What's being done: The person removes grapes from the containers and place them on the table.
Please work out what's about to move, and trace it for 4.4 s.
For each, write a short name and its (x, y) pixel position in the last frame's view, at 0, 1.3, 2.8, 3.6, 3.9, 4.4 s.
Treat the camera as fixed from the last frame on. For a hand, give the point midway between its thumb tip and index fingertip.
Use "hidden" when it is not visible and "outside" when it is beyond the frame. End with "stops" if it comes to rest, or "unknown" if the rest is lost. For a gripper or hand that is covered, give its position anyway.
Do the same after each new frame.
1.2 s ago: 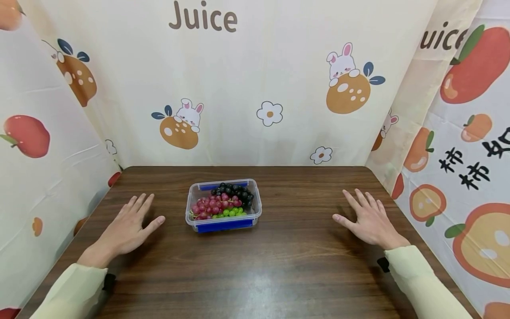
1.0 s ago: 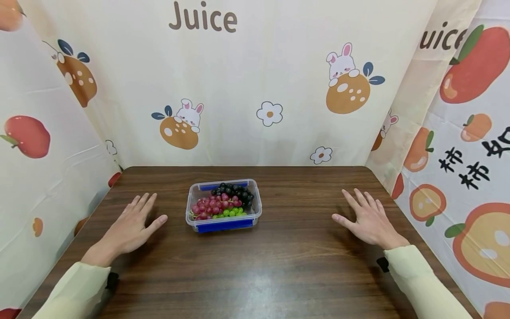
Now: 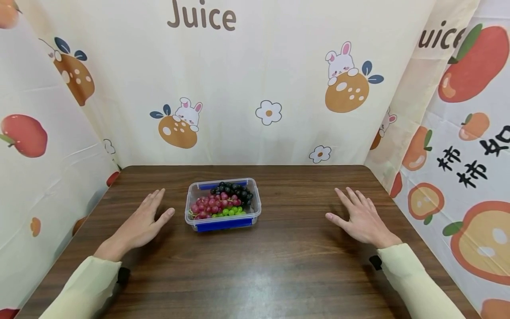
left hand: (166, 201) (177, 194) (189, 194) stops

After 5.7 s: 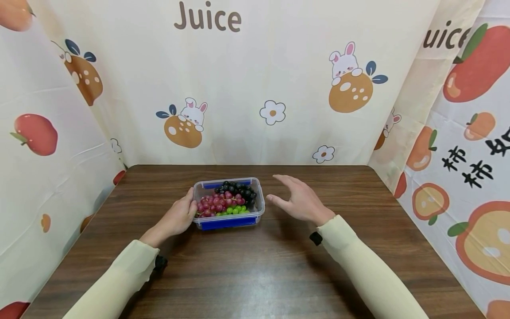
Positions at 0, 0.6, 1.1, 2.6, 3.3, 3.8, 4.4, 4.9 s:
right hand: (271, 186) (261, 181) (253, 174) (234, 179) (232, 183) (231, 187) stops

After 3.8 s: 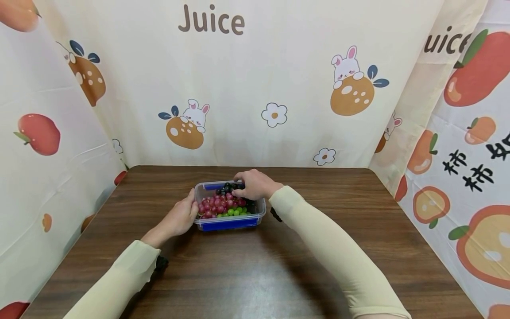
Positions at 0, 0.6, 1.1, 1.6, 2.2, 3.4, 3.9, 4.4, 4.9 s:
bunch of black grapes: (238, 190) (238, 189) (236, 189) (238, 191) (243, 185) (269, 172) (281, 176) (286, 184) (289, 191)
right hand: (232, 188) (233, 190) (233, 191) (235, 192) (237, 180) (269, 169) (283, 173) (286, 178) (288, 185)

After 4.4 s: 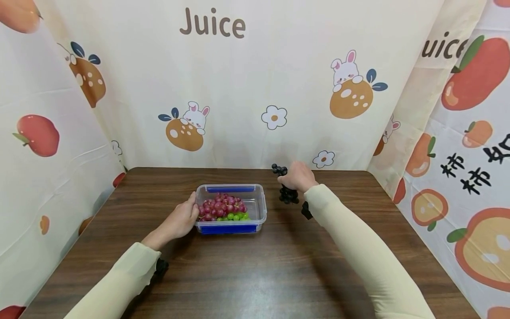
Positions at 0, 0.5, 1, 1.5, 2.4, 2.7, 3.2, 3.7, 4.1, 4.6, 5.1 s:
bunch of black grapes: (286, 186) (288, 193) (290, 197) stops
right hand: (286, 181) (288, 188) (288, 194) (288, 191) (287, 176) (284, 170) (279, 169) (268, 173) (259, 175) (250, 179) (240, 183)

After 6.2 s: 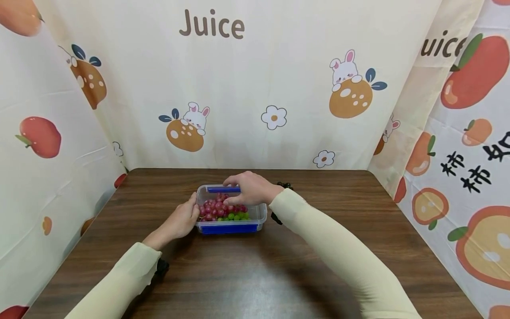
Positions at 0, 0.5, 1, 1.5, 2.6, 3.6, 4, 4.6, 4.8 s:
bunch of red grapes: (220, 209) (220, 209) (219, 209) (218, 209) (223, 199) (242, 176) (255, 169) (268, 166) (272, 165)
right hand: (223, 196) (220, 205) (217, 210) (217, 215) (221, 200) (244, 180) (256, 174) (269, 170) (272, 168)

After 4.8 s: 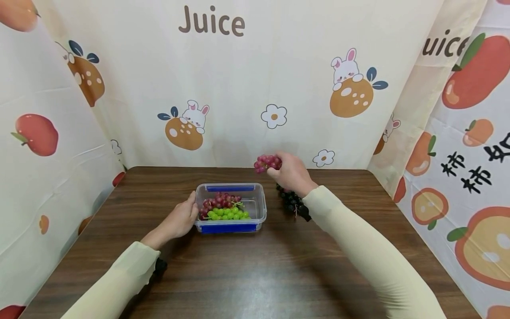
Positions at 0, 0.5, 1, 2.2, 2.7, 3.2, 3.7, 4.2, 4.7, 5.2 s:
bunch of red grapes: (272, 164) (281, 164) (292, 165) (307, 176) (310, 181) (310, 193) (311, 197) (313, 200) stops
right hand: (272, 167) (282, 168) (293, 170) (309, 178) (313, 182) (313, 187) (313, 200) (313, 195) (311, 180) (305, 177)

